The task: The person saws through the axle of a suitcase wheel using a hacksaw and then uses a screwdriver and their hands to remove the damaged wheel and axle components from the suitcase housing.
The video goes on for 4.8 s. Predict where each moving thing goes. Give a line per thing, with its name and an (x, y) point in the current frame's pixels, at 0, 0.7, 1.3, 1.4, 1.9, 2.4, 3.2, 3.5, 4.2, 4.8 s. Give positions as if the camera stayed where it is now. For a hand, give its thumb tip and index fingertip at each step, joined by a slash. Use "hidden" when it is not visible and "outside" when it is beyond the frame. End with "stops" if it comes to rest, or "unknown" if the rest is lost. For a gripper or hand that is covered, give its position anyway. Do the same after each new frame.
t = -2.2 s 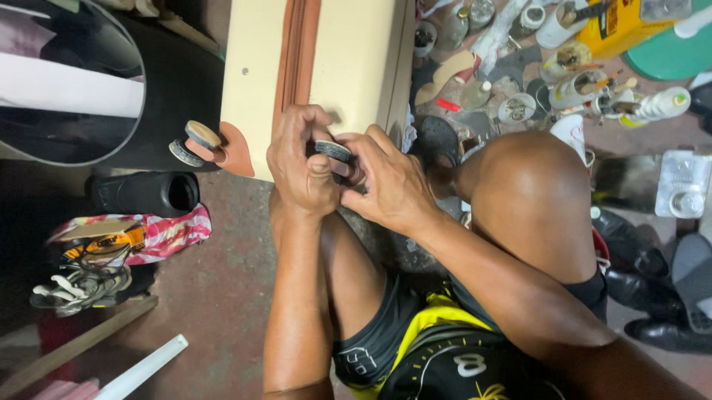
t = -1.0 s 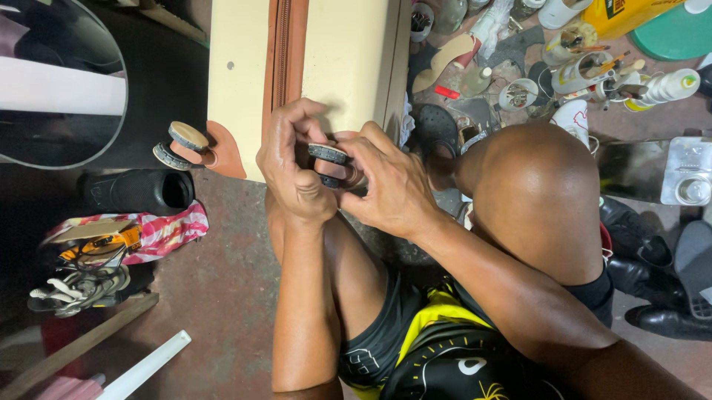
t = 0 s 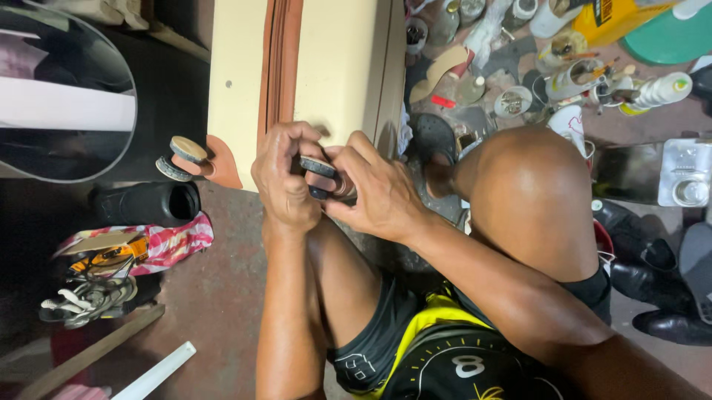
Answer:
cream suitcase with brown trim: (306, 78) (276, 85) (273, 91) (270, 88) (270, 90) (269, 90) (274, 120) (301, 83) (314, 60) (307, 74)
blue hacksaw: hidden hidden hidden hidden hidden hidden hidden hidden (490, 198) (550, 221)
suitcase caster wheel: (320, 179) (331, 155) (330, 160) (327, 151) (328, 153) (335, 154) (327, 160) (306, 165) (301, 168) (325, 150)
left hand: (286, 186)/(310, 126) (306, 142)/(312, 150) (293, 141)/(307, 151) (289, 140)/(305, 148) (290, 137)/(309, 144) (298, 135)/(309, 140) (287, 143)/(303, 150) (266, 155)/(289, 157) (268, 166)/(279, 174) (291, 147)/(303, 143)
right hand: (327, 197)/(330, 150) (329, 150)/(340, 139) (345, 142)/(339, 129) (350, 144)/(341, 131) (338, 157)/(329, 133) (342, 137)/(339, 132) (607, 98)/(607, 80) (507, 230)/(505, 224) (516, 255)/(528, 242) (561, 257)/(569, 257)

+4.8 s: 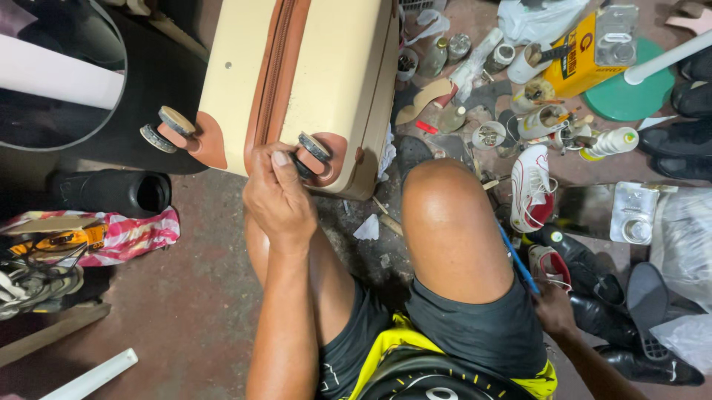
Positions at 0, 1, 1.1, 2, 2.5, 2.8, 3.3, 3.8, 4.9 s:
cream suitcase with brown trim: (300, 83) (288, 87) (286, 91) (293, 90) (294, 87) (296, 90) (283, 85) (299, 94) (243, 89)
blue hacksaw: (516, 258) (335, 148) (328, 150) (341, 151) (288, 120) (356, 152) (307, 125) (288, 123) (259, 128)
suitcase caster wheel: (309, 158) (310, 162) (311, 166) (322, 160) (341, 162) (353, 163) (317, 129) hidden hidden
left hand: (276, 150)/(288, 149) (282, 148)/(288, 155) (284, 149)/(292, 156) (300, 145)/(301, 153) (303, 144)/(303, 133) (332, 147)/(328, 146) (304, 130)/(292, 127) (314, 133)/(294, 117) (271, 139)/(250, 96)
right hand: (525, 293)/(531, 294) (425, 283)/(433, 290) (423, 286)/(429, 286) (427, 279)/(440, 297) (375, 221)/(389, 240) (402, 269)/(411, 291) (399, 243)/(410, 254) (367, 216)/(385, 238) (344, 228)/(370, 244)

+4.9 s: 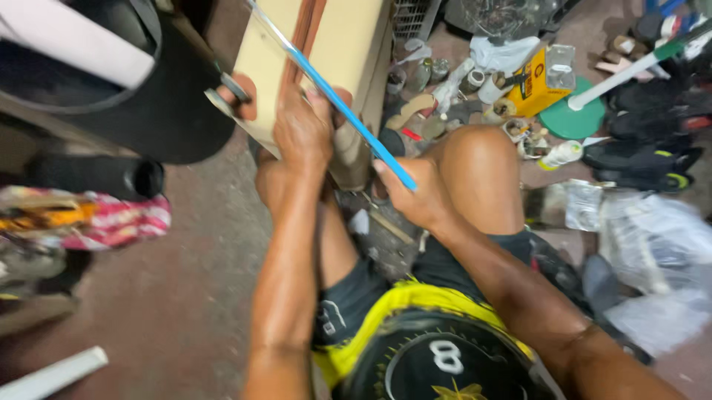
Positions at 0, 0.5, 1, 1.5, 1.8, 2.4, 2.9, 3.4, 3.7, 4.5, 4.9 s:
cream suitcase with brown trim: (317, 67) (337, 85) (337, 92) (340, 86) (337, 81) (331, 65) (346, 75) (359, 73) (366, 72) (339, 70) (351, 62)
blue hacksaw: (328, 91) (383, 165) (396, 174) (404, 173) (352, 134) (323, 64) (541, 89) (487, 272) (498, 278) hidden hidden
left hand: (333, 102)/(316, 76) (342, 107)/(328, 90) (348, 109)/(339, 112) (347, 106)/(334, 103) (341, 105)/(334, 97) (342, 112)/(335, 121) (335, 108)/(331, 122) (328, 90)/(347, 99) (332, 89)/(351, 100) (325, 93)/(340, 82) (336, 101)/(353, 87)
right hand: (379, 174)/(395, 194) (413, 221)/(420, 238) (440, 241)/(437, 239) (441, 242)/(444, 251) (408, 210)/(424, 225) (382, 162)/(386, 179) (538, 178)/(536, 199) (504, 300)/(499, 292) (507, 286)/(500, 279) (346, 130)/(360, 140) (357, 159)/(369, 127)

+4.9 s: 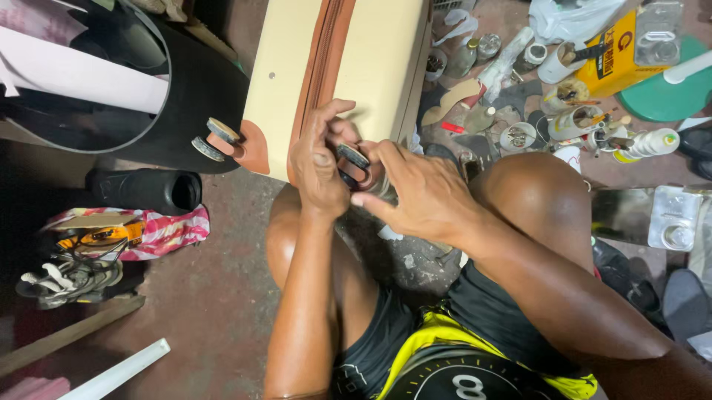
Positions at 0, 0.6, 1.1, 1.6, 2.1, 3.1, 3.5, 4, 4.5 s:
cream suitcase with brown trim: (336, 78) (354, 77) (359, 78) (354, 80) (357, 80) (362, 81) (363, 89) (358, 83) (344, 85)
left hand: (313, 155)/(346, 104) (352, 164)/(363, 95) (333, 136)/(350, 132) (311, 143)/(342, 133) (346, 161)/(356, 104) (338, 184)/(349, 128) (356, 170)/(360, 116) (337, 140)/(359, 142) (329, 153)/(356, 145)
right hand: (360, 195)/(372, 150) (355, 203)/(373, 165) (362, 198)/(376, 158) (362, 196)/(370, 149) (361, 201)/(376, 163) (363, 201)/(369, 154) stops

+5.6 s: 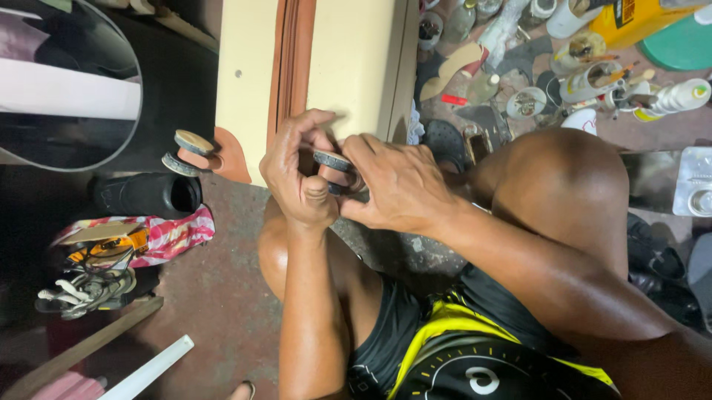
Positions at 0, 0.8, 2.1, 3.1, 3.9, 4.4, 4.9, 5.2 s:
cream suitcase with brown trim: (315, 72) (310, 45) (297, 49) (288, 48) (283, 50) (283, 53) (295, 52) (305, 51)
suitcase caster wheel: (334, 172) (333, 183) (325, 165) (324, 168) (329, 168) (327, 167) (319, 173) (319, 174)
left hand: (309, 189)/(324, 113) (312, 140)/(322, 150) (273, 195)/(307, 91) (287, 162)/(301, 165) (292, 123)/(316, 110) (273, 172)/(312, 116) (297, 194)/(311, 133) (306, 197)/(313, 134)
right hand: (335, 201)/(351, 153) (330, 210)/(350, 161) (317, 189)/(337, 158) (338, 205)/(334, 146) (337, 196)/(326, 131) (341, 196)/(340, 140) (328, 201)/(327, 153) (324, 202)/(328, 154)

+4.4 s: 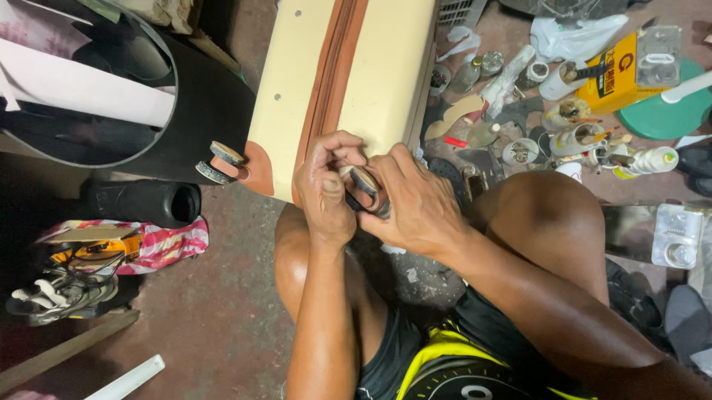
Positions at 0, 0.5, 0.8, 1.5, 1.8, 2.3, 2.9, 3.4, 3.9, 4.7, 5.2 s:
cream suitcase with brown trim: (339, 87) (350, 88) (358, 88) (348, 90) (348, 91) (353, 94) (352, 99) (356, 104) (353, 105) (344, 103) (342, 99)
left hand: (326, 186)/(353, 143) (348, 207)/(350, 158) (356, 211)/(351, 159) (323, 161)/(339, 162) (308, 169)/(337, 155) (330, 196)/(349, 146) (358, 207)/(355, 147) (335, 177)/(360, 150) (332, 174)/(330, 167) (319, 174)/(337, 177) (324, 174)/(341, 177)
right hand: (364, 218)/(372, 167) (353, 222)/(359, 177) (350, 222)/(359, 179) (357, 221)/(367, 185) (359, 224)/(364, 179) (361, 224)/(365, 181) (359, 224)/(374, 181) (362, 228)/(372, 188) (354, 184)/(378, 187) (356, 218)/(365, 163) (355, 204)/(357, 162)

